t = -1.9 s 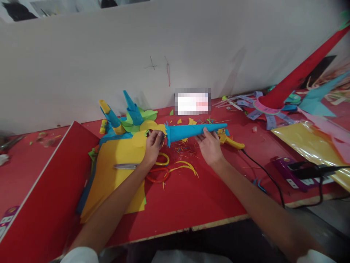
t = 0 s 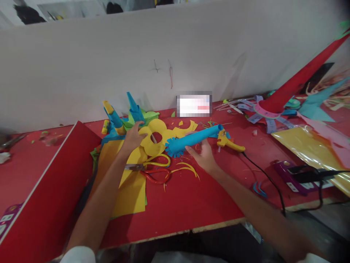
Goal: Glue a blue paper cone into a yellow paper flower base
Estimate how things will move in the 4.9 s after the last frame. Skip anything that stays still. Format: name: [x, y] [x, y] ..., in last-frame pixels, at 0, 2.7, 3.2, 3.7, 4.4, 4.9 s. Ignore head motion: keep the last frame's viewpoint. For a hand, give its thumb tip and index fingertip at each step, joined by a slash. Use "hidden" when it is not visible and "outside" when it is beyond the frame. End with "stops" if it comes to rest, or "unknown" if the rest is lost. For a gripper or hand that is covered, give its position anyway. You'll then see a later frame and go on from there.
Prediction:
long blue paper cone: [194, 139] [172, 117] [172, 118] [176, 121] [165, 112] [173, 114]
yellow paper flower base: [156, 138] hidden [177, 144] [176, 150] [177, 143] [178, 142]
left hand: [146, 134]/[144, 124] [177, 120]/[172, 116] [176, 121]/[172, 116] [181, 125]/[177, 119] [172, 114]/[165, 105] [180, 120]/[175, 108]

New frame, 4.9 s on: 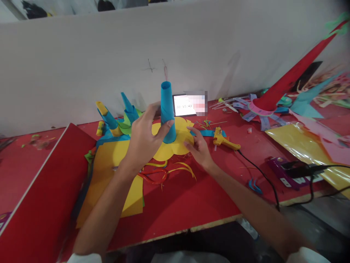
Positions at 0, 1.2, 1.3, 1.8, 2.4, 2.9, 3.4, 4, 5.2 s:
long blue paper cone: [167, 114] [170, 115] [175, 116] [216, 136] [218, 135] [215, 132] [212, 137] [210, 141] [196, 132]
yellow paper flower base: [172, 143] [172, 145] [172, 146] [177, 142] [178, 134] [182, 135] [179, 137] [180, 138] [182, 137]
left hand: [174, 120]/[169, 108] [176, 123]/[171, 110] [178, 127]/[177, 113] [175, 125]/[175, 112] [175, 128]/[173, 113] [172, 139]/[182, 129] [171, 141]/[181, 126] [172, 141]/[183, 127] [159, 134]/[169, 126]
right hand: [184, 142]/[187, 129] [182, 143]/[183, 130] [180, 145]/[184, 130] [184, 143]/[188, 133] [187, 139]/[192, 130] [189, 139]/[191, 135] [184, 144]/[188, 131] [181, 147]/[185, 131] [196, 135]/[195, 134]

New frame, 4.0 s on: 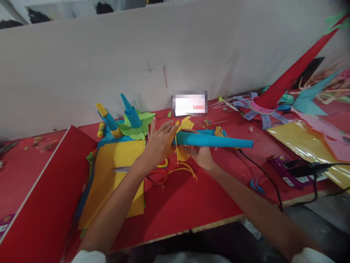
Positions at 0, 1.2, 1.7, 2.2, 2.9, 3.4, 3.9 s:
long blue paper cone: [211, 141] [196, 132] [169, 130] [153, 127] stops
yellow paper flower base: [180, 139] [183, 137] [198, 131] [181, 136] [175, 159] [183, 159] [183, 159]
left hand: [172, 142]/[183, 127] [159, 135]/[169, 127] [148, 135]/[151, 129] [158, 149]/[162, 142] [153, 156]/[157, 154] [166, 149]/[166, 140] [165, 150]/[165, 141]
right hand: [182, 148]/[185, 132] [197, 136]/[195, 134] [211, 128]/[211, 126] [197, 137]/[197, 134] [185, 174]/[179, 171] [228, 146]/[227, 142] unknown

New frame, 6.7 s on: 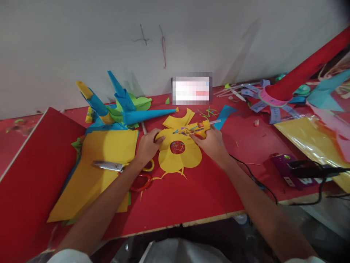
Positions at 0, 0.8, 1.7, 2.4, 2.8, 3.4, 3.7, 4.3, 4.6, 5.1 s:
left hand: [163, 136]/[162, 135] [154, 129]/[154, 132] [161, 138]/[159, 137] [157, 135]/[159, 131] [161, 136]/[159, 136] [162, 137]/[155, 141] [162, 137]/[162, 135] [163, 137]/[162, 131] stops
right hand: [192, 134]/[194, 131] [191, 137]/[193, 131] [194, 136]/[196, 132] [195, 131]/[197, 124] [197, 131]/[199, 128] unknown

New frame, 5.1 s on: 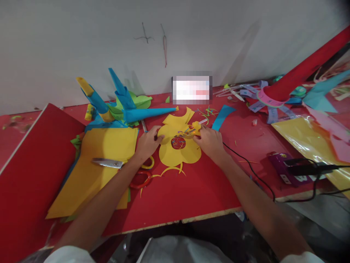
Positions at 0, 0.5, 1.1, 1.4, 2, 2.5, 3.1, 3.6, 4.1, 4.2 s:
yellow hot glue gun: [192, 131] [193, 130] [196, 129] [198, 128] stops
right hand: [198, 135]/[197, 131] [200, 135]/[199, 130] [201, 134]/[201, 130] [203, 134]/[203, 131] [200, 134]/[204, 127] [199, 133]/[205, 125] [203, 132]/[203, 126] stops

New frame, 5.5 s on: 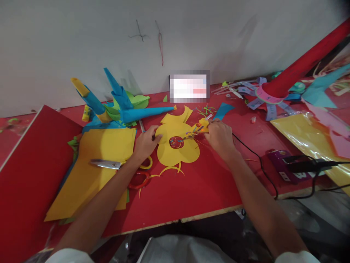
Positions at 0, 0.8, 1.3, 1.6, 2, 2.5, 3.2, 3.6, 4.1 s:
yellow hot glue gun: [200, 128] [201, 129] [201, 129] [201, 129] [201, 129] [200, 130] [198, 133] [195, 134] [193, 136]
right hand: [208, 132]/[203, 125] [210, 132]/[205, 129] [209, 132]/[205, 130] [204, 131]/[205, 128] [202, 132]/[205, 127] [203, 132]/[205, 129] [201, 134]/[202, 132] [199, 136]/[199, 133] [197, 136]/[195, 135]

